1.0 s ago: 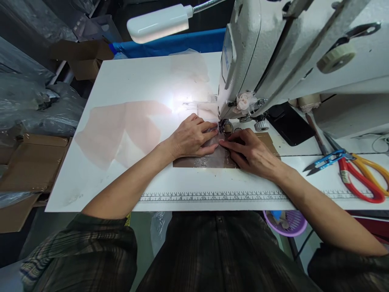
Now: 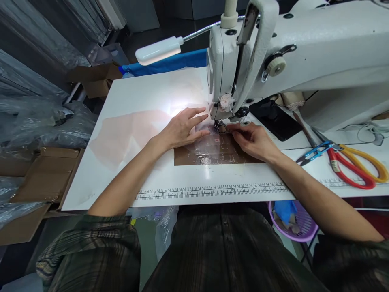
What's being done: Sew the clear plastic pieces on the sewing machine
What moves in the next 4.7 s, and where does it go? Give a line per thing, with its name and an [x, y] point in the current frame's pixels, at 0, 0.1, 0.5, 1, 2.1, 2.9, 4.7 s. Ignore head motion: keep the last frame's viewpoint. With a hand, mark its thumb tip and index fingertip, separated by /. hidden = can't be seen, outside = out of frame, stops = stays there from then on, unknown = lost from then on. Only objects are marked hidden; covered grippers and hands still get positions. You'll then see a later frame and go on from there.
translucent pink plastic piece: [202, 128] [202, 129] [205, 131] [204, 132] [204, 129] [199, 122] [197, 114]
left hand: [207, 135]/[209, 122] [206, 138]/[209, 129] [208, 159]/[211, 153] [210, 153]/[209, 155] [211, 154]/[211, 157] [210, 160]/[214, 155] [211, 152]/[215, 132]
right hand: [233, 135]/[224, 132] [233, 136]/[225, 132] [225, 147]/[214, 141] [222, 155]/[214, 147] [225, 145]/[215, 141] [224, 146]/[214, 140] [231, 127]/[233, 135]

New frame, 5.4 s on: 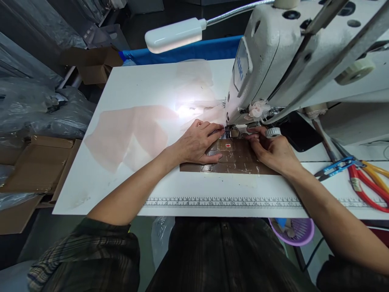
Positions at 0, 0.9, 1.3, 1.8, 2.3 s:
translucent pink plastic piece: [205, 115] [198, 115] [194, 113] [184, 116] [183, 110]
left hand: [222, 158]/[226, 135] [222, 150]/[221, 118] [218, 141]/[215, 115] [198, 90]/[196, 100] [192, 97]/[190, 101]

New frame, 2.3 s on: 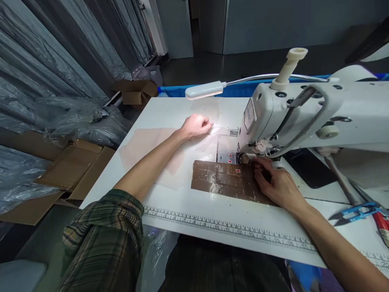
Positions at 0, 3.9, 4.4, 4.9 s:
translucent pink plastic piece: [201, 134] [205, 116] stops
translucent pink plastic piece: [145, 148] [152, 151] [155, 157] [151, 166]
left hand: [210, 124]/[208, 127] [147, 143]/[141, 133] [138, 138]/[140, 137] [160, 139]/[155, 140]
right hand: [256, 171]/[251, 163] [257, 166]/[257, 169] [259, 167]/[261, 173] [256, 183]/[253, 186]

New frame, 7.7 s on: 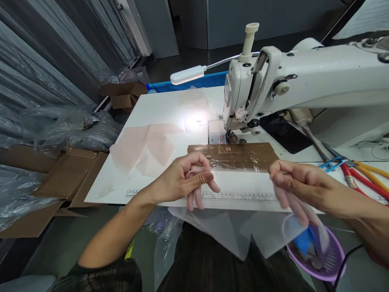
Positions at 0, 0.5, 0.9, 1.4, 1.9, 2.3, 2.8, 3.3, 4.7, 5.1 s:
translucent pink plastic piece: [243, 213] [225, 156] [219, 160] [214, 164] [213, 162] [214, 162] [216, 161] [215, 161] [220, 160] [219, 158]
left hand: [220, 174]/[208, 174] [209, 139]/[203, 139] [214, 138]/[213, 148] [208, 152]/[205, 141] [217, 188]/[223, 181] [223, 190]/[228, 191] [220, 187]/[222, 185] [219, 183]/[220, 185] [225, 158]/[224, 155] [224, 150]/[226, 141]
right hand: [269, 179]/[273, 189] [239, 144]/[254, 150] [226, 155]/[229, 153] [232, 158]/[223, 154] [231, 155]/[221, 149] [237, 152]/[224, 144] [237, 157]/[226, 153] [234, 156]/[223, 151] [238, 165]/[226, 162] [237, 160]/[225, 153]

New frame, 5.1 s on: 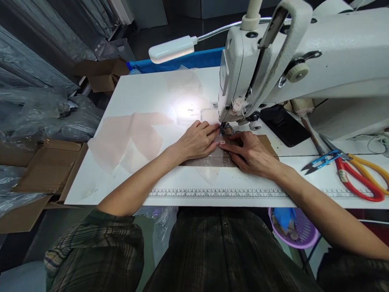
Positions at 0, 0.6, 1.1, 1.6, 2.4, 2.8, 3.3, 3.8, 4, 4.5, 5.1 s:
translucent pink plastic piece: [213, 152] [212, 153] [212, 153] [211, 149] [210, 137] [209, 135] [209, 131] stops
left hand: [218, 145]/[220, 134] [217, 146]/[221, 133] [218, 147]/[222, 133] [218, 147]/[221, 132] [219, 152]/[220, 145] [222, 152]/[218, 152] [220, 153]/[216, 154] [217, 162]/[220, 156] [217, 162]/[220, 156] [217, 158]/[219, 159] [219, 152]/[220, 154]
right hand: [231, 155]/[219, 148] [231, 154]/[219, 146] [231, 154]/[220, 146] [230, 154]/[220, 145] [232, 154]/[221, 144] [231, 153]/[221, 143] [234, 149]/[224, 138] [235, 142]/[225, 141] [234, 148]/[219, 145] [238, 141]/[225, 138] [239, 141]/[227, 138]

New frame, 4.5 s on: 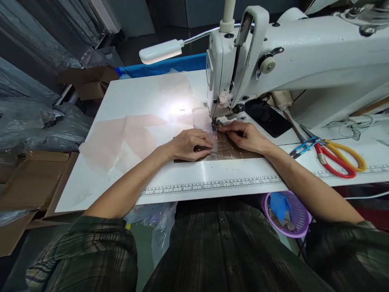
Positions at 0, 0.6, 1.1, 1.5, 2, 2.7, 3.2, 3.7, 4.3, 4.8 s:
translucent pink plastic piece: [201, 128] [200, 127] [200, 126] [198, 126] [195, 122] [195, 116] [194, 114] [194, 113] [191, 112] [175, 115]
left hand: [210, 152]/[212, 153] [211, 146]/[213, 148] [211, 147]/[212, 149] [211, 154]/[212, 151] [209, 151]/[213, 145] [209, 147]/[213, 136] [209, 148]/[212, 131] [210, 147]/[213, 130] [211, 145]/[212, 125] [189, 87]/[187, 96]
right hand: [229, 135]/[217, 134] [230, 135]/[218, 133] [226, 140]/[213, 139] [225, 142]/[213, 141] [223, 139]/[213, 134] [223, 142]/[212, 136] [227, 135]/[218, 129] [225, 132]/[232, 136] [229, 133]/[226, 130] [229, 136]/[225, 131]

